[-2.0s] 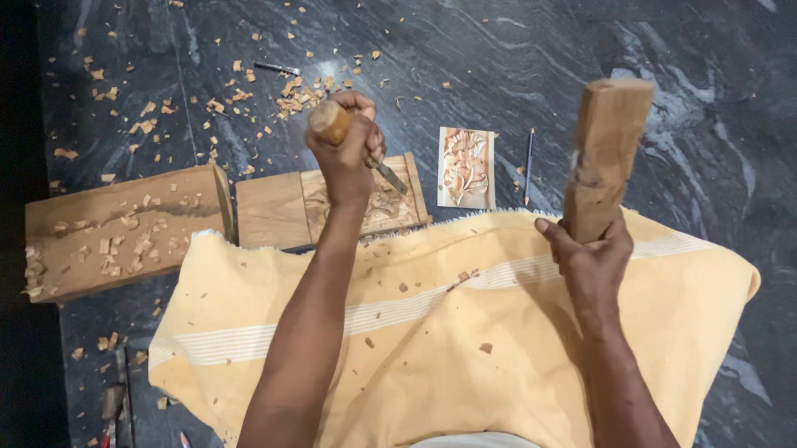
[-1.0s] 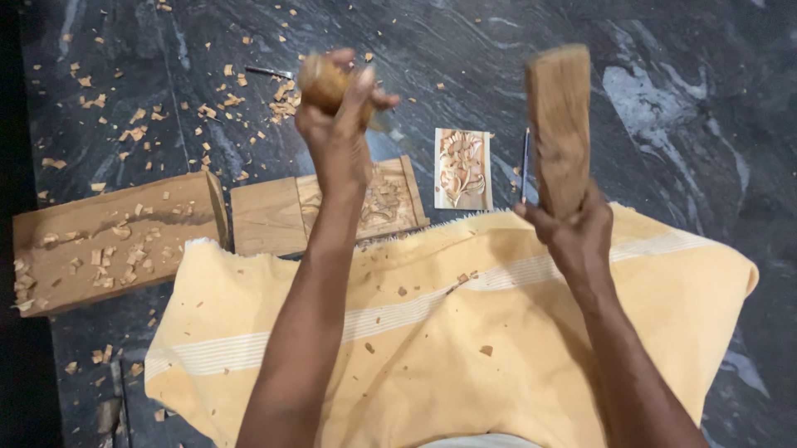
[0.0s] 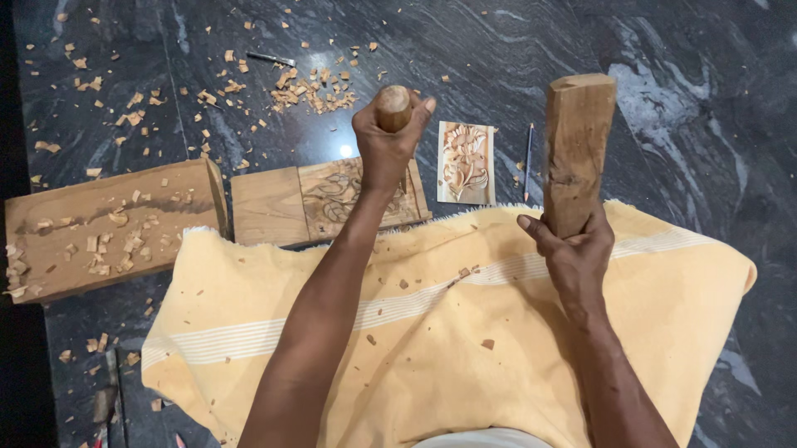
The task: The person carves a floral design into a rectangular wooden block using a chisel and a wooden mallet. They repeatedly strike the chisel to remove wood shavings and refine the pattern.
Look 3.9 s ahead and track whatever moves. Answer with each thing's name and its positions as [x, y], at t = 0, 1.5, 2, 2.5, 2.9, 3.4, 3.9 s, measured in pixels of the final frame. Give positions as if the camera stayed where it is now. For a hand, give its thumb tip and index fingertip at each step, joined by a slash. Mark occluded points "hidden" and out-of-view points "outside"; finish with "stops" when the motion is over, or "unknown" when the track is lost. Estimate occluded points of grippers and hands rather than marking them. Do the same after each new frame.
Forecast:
wooden-handled chisel: [394, 116] [396, 129] [378, 139] [364, 135] [353, 143] [365, 137] [371, 136]
wooden block mallet: [577, 158] [417, 74] [386, 101] [355, 42] [529, 82] [576, 116] [570, 122]
left hand: [430, 101]/[420, 112] [423, 118]/[419, 118] [410, 118]/[401, 137] [394, 139]/[390, 138] [353, 107]/[348, 101] [386, 97]/[383, 102] [397, 101]/[392, 107]
right hand: [525, 218]/[556, 203] [488, 125]/[505, 87] [470, 97]/[476, 91] [449, 104]/[468, 75] [508, 163]/[552, 138] [540, 192]/[589, 173] [532, 198]/[581, 182]

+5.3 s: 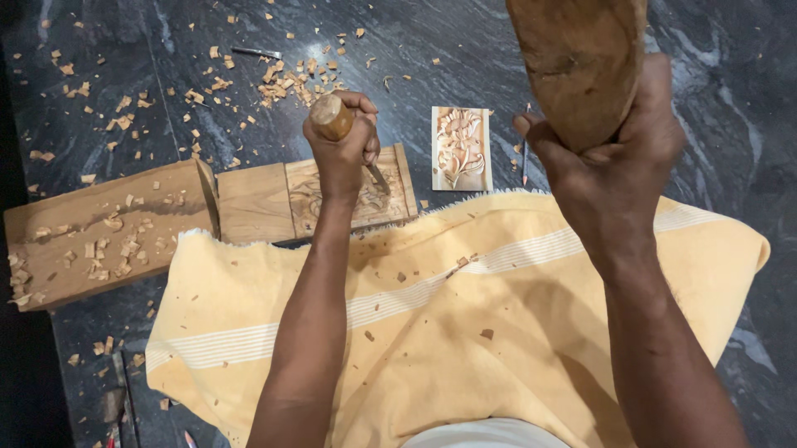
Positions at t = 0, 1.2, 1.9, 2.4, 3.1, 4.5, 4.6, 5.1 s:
wooden-handled chisel: [347, 137] [373, 128] [355, 136] [325, 146] [366, 125] [337, 121] [335, 120] [345, 127]
wooden block mallet: [580, 65] [402, 66] [354, 89] [474, 58] [552, 64] [508, 172] stops
left hand: [368, 114]/[368, 113] [401, 124]/[391, 112] [389, 126]/[372, 112] [312, 104]/[315, 106] [398, 111]/[392, 113] [345, 81]/[349, 78] [345, 85]/[350, 77] [358, 90]/[358, 90]
right hand: [527, 122]/[590, 96] [490, 110]/[496, 77] [461, 78]/[452, 63] [479, 129]/[525, 94] [520, 132]/[579, 101] [483, 227]/[495, 218] stops

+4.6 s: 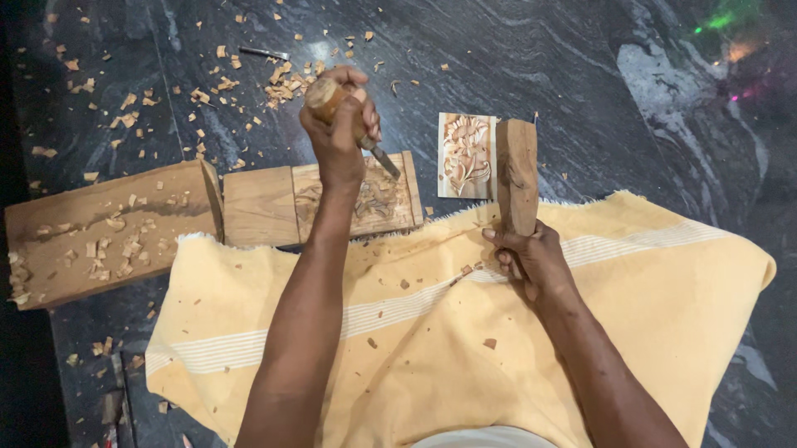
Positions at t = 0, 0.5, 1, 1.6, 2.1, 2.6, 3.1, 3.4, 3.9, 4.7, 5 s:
wooden-handled chisel: [349, 126] [358, 132] [397, 124] [399, 116] [268, 130] [307, 128] [333, 130] [342, 125] [350, 129] [353, 130] [364, 127]
wooden block mallet: [518, 182] [514, 184] [551, 131] [537, 28] [531, 176] [494, 179] [495, 175] [496, 175] [493, 175] [345, 62] [386, 80]
left hand: [359, 91]/[365, 83] [372, 96]/[372, 96] [420, 118]/[420, 113] [423, 117]/[418, 114] [280, 87]/[271, 81] [334, 89]/[318, 80] [349, 88]/[342, 81] [356, 81]/[354, 83] [362, 89]/[368, 96] [385, 119]/[381, 121] [392, 121]/[387, 118]
right hand: [489, 236]/[503, 227] [488, 236]/[500, 229] [509, 202]/[540, 180] [505, 80]/[531, 23] [510, 232]/[523, 210] [476, 230]/[484, 223] [476, 226]/[487, 219] [478, 227]/[488, 219] [476, 229]/[483, 219] [453, 70]/[451, 49] [484, 92]/[473, 76]

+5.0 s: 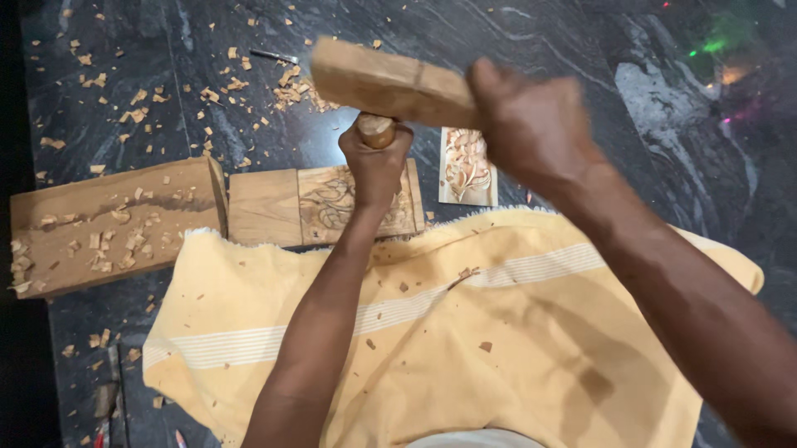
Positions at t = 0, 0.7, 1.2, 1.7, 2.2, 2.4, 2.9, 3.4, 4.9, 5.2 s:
wooden-handled chisel: [376, 132] [486, 184] [478, 180] [476, 184] [472, 188] [471, 185] [480, 189] [344, 114] [367, 131] [361, 149]
wooden block mallet: [402, 87] [631, 190] [688, 171] [680, 176] [585, 185] [570, 187] [592, 185] [585, 181] [614, 72] [367, 113]
left hand: [403, 128]/[399, 124] [536, 187]/[541, 157] [526, 177]/[509, 165] [515, 184]/[508, 171] [505, 190]/[509, 176] [509, 182]/[509, 174] [522, 196]/[521, 179] [372, 90]/[367, 82] [396, 124]/[395, 122] [393, 128]/[379, 149]
right hand: [496, 104]/[487, 89] [571, 228]/[584, 230] [611, 220]/[638, 222] [582, 219]/[598, 217] [529, 233]/[546, 229] [526, 237]/[544, 231] [543, 230]/[558, 233] [537, 226]/[553, 230] [548, 160]/[605, 140] [449, 112]/[461, 103]

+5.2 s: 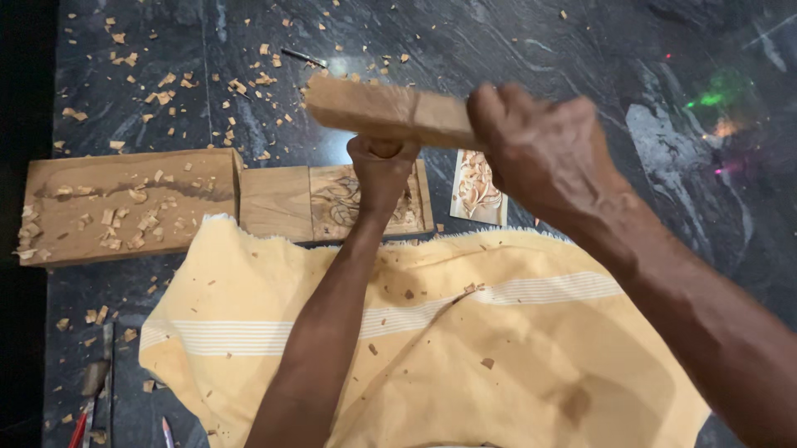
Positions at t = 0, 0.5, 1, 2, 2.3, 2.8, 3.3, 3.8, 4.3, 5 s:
wooden-handled chisel: [385, 148] [366, 131] [356, 104] [393, 112] [403, 107] [390, 130] [386, 137] [390, 137] [417, 146] [389, 160]
wooden block mallet: [401, 113] [530, 117] [499, 180] [579, 196] [581, 180] [572, 183] [563, 181] [560, 184] [647, 132] [487, 37]
left hand: [418, 132]/[403, 150] [396, 114]/[392, 102] [390, 84]/[385, 78] [429, 108]/[413, 92] [429, 89]/[426, 76] [415, 107]/[412, 100] [411, 119]/[409, 114] [418, 120]/[415, 119] [445, 140]/[441, 138] [417, 151]/[417, 150]
right hand: [481, 122]/[495, 115] [530, 195]/[560, 165] [479, 230]/[485, 222] [545, 244]/[555, 239] [546, 232]/[553, 228] [539, 234]/[552, 229] [532, 235]/[546, 229] [529, 236]/[545, 230] [574, 204]/[603, 188] [522, 120]/[562, 85]

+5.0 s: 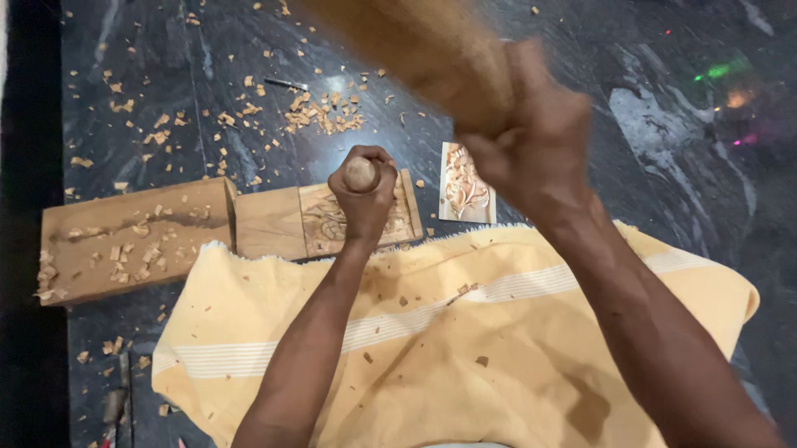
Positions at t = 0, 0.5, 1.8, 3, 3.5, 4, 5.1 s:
wooden-handled chisel: [361, 175] [332, 142] [467, 182] [459, 180] [457, 179] [455, 155] [450, 169]
wooden block mallet: [417, 52] [579, 138] [636, 150] [554, 168] [535, 176] [564, 166] [557, 154]
left hand: [388, 164]/[387, 163] [360, 120]/[342, 107] [499, 178]/[497, 161] [492, 177]/[492, 163] [488, 179]/[488, 169] [490, 148]/[482, 143] [483, 163]/[484, 150]
right hand: [467, 124]/[494, 88] [546, 205]/[578, 181] [565, 208]/[588, 201] [515, 223]/[527, 217] [517, 227]/[527, 219] [517, 213]/[528, 214] [516, 210]/[539, 199]

